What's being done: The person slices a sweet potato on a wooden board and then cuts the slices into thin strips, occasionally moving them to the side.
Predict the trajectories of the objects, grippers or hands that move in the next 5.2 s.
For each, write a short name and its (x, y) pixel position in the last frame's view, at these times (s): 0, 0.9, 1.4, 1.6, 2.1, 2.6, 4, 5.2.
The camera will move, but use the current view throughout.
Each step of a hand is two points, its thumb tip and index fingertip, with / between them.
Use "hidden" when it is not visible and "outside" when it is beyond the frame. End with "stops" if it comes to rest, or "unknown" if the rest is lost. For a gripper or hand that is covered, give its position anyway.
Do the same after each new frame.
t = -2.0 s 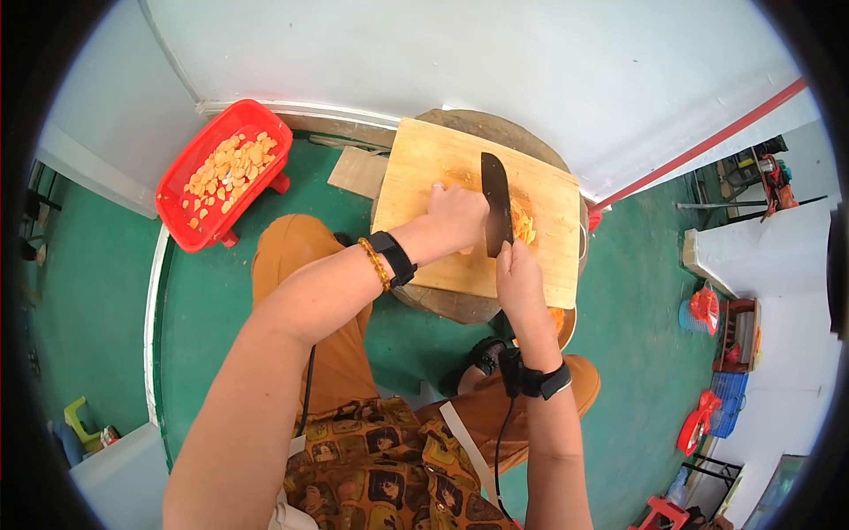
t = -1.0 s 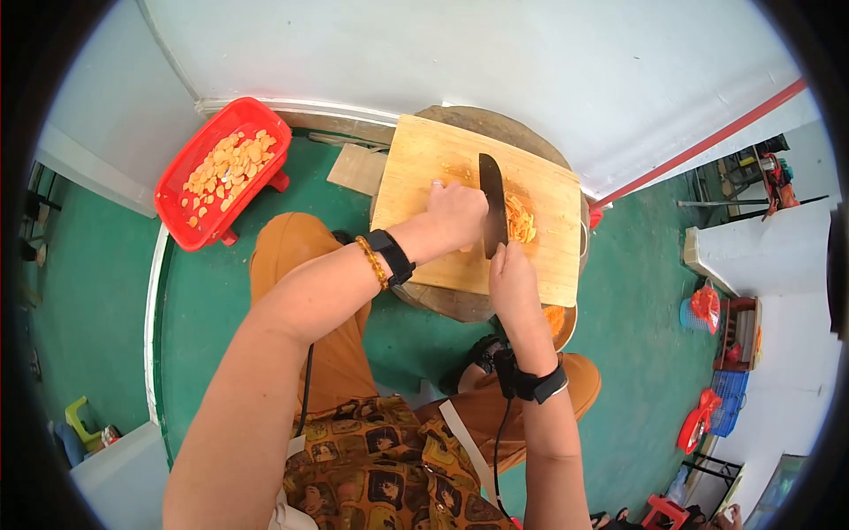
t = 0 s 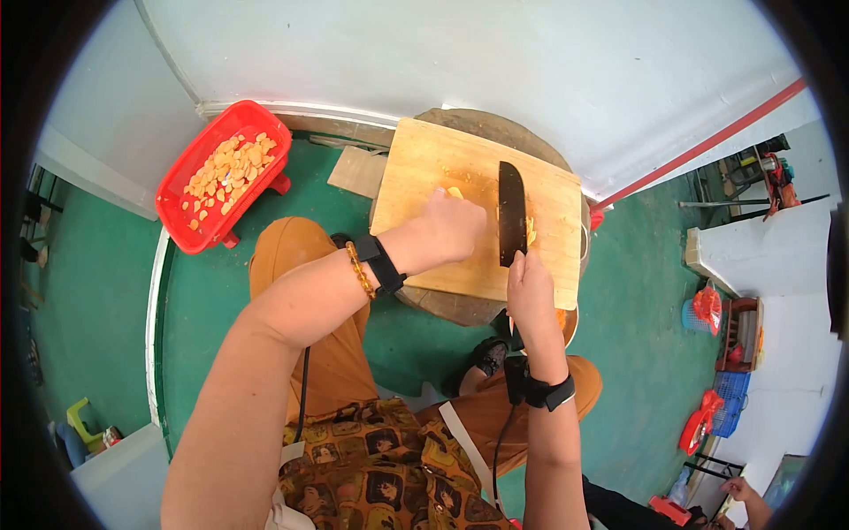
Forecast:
black kitchen knife: (512, 221) (507, 230) (503, 209) (507, 218) (501, 204) (503, 219) (504, 204) (505, 208)
left hand: (459, 243)/(461, 241) (482, 241)/(474, 230) (476, 240)/(476, 233) (480, 237)/(473, 232) (480, 240)/(474, 233) (479, 238)/(474, 232) (476, 244)/(472, 236) (477, 245)/(473, 226)
right hand: (516, 255)/(518, 269) (512, 263)/(516, 276) (508, 240)/(511, 250) (512, 253)/(515, 263) (504, 238)/(509, 250) (506, 254)/(511, 267) (510, 238)/(512, 250) (512, 244)/(514, 255)

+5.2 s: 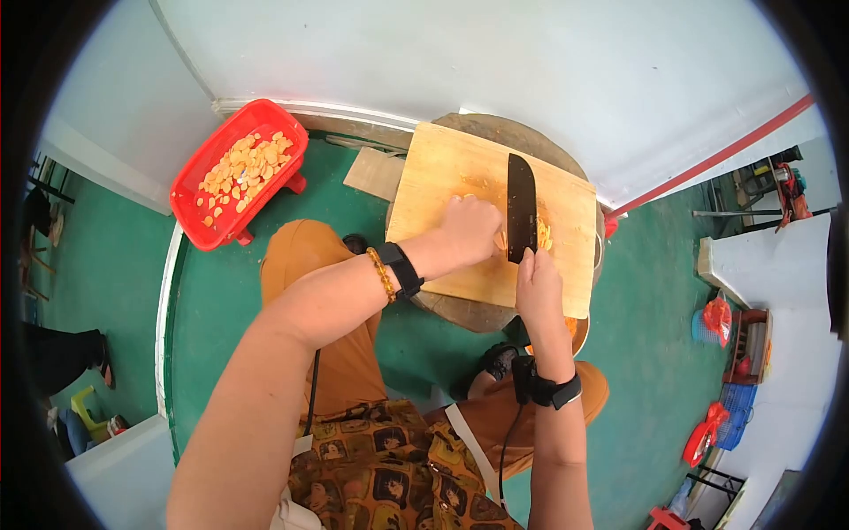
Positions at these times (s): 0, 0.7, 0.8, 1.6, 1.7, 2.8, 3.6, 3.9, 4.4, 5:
left hand: (493, 252)/(489, 233) (488, 238)/(489, 235) (488, 233)/(489, 231) (487, 237)/(487, 228) (487, 237)/(487, 229) (487, 235)/(484, 235) (480, 229)/(477, 219) (487, 230)/(482, 228) (493, 234)/(485, 234) (488, 236)/(486, 236)
right hand: (527, 252)/(528, 263) (512, 252)/(518, 261) (511, 247)/(516, 258) (519, 245)/(522, 257) (517, 246)/(520, 260) (511, 240)/(517, 251) (516, 260)/(519, 274) (533, 259)/(535, 272) (527, 261)/(530, 273) (516, 242)/(519, 254)

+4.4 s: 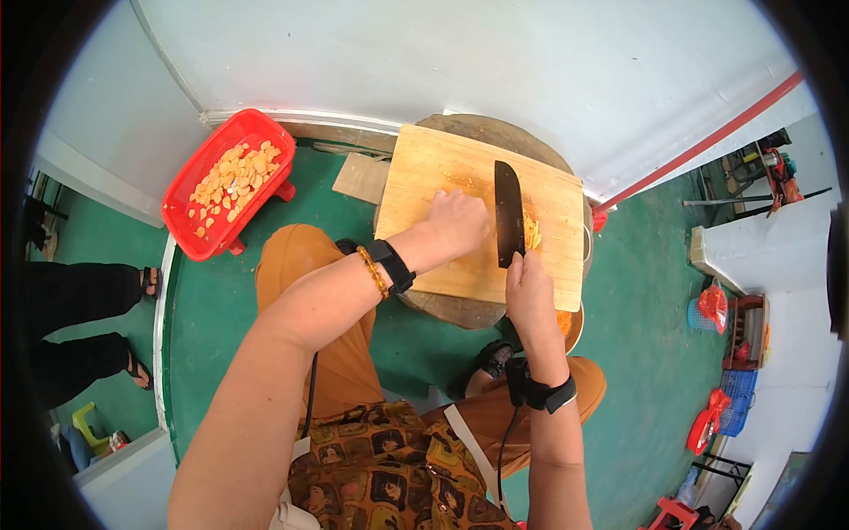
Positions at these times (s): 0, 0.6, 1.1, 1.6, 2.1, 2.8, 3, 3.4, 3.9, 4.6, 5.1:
black kitchen knife: (509, 221) (497, 207) (495, 217) (500, 199) (493, 211) (507, 208) (489, 220) (522, 209) (500, 214) (507, 218) (495, 234)
stack of sweet potato slices: (461, 239) (461, 239) (461, 239) (461, 239) (461, 239) (461, 239) (461, 239) (457, 232) (451, 223) (455, 230) (464, 239)
left hand: (480, 231)/(472, 232) (475, 233)/(473, 234) (472, 233)/(471, 233) (472, 234)/(471, 235) (472, 232)/(471, 235) (470, 200)/(472, 200) (463, 200)/(464, 198) (463, 252)/(465, 208) (454, 230)/(452, 218) (458, 231)/(453, 223) (459, 235)/(460, 229)
right hand: (514, 256)/(518, 267) (502, 237)/(507, 249) (500, 251)/(505, 261) (505, 233)/(507, 246) (499, 245)/(505, 257) (513, 245)/(514, 257) (498, 255)/(504, 266) (529, 244)/(526, 256) (520, 250)/(518, 266) (515, 259)/(514, 250) (506, 273)/(509, 259)

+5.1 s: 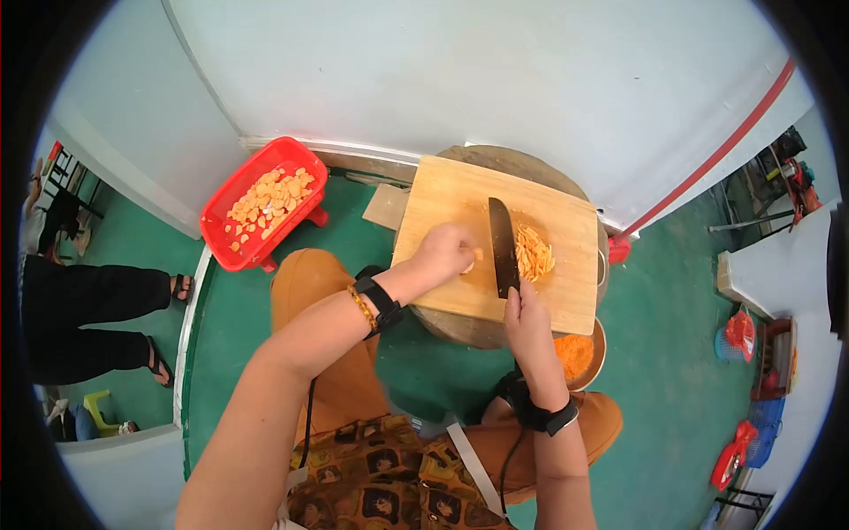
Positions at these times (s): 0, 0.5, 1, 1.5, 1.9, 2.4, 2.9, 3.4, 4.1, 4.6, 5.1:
black kitchen knife: (504, 254) (502, 235) (500, 226) (500, 220) (503, 219) (493, 228) (499, 220) (498, 219) (491, 230) (496, 230) (491, 236)
right hand: (513, 292)/(518, 280) (508, 274)/(512, 261) (505, 265)/(506, 264) (505, 259)/(506, 263) (510, 258)/(509, 258) (501, 260)/(505, 265) (505, 259)/(509, 261) (503, 260)/(506, 263) (499, 263)/(503, 272) (504, 267)/(507, 273) (501, 267)/(504, 279)

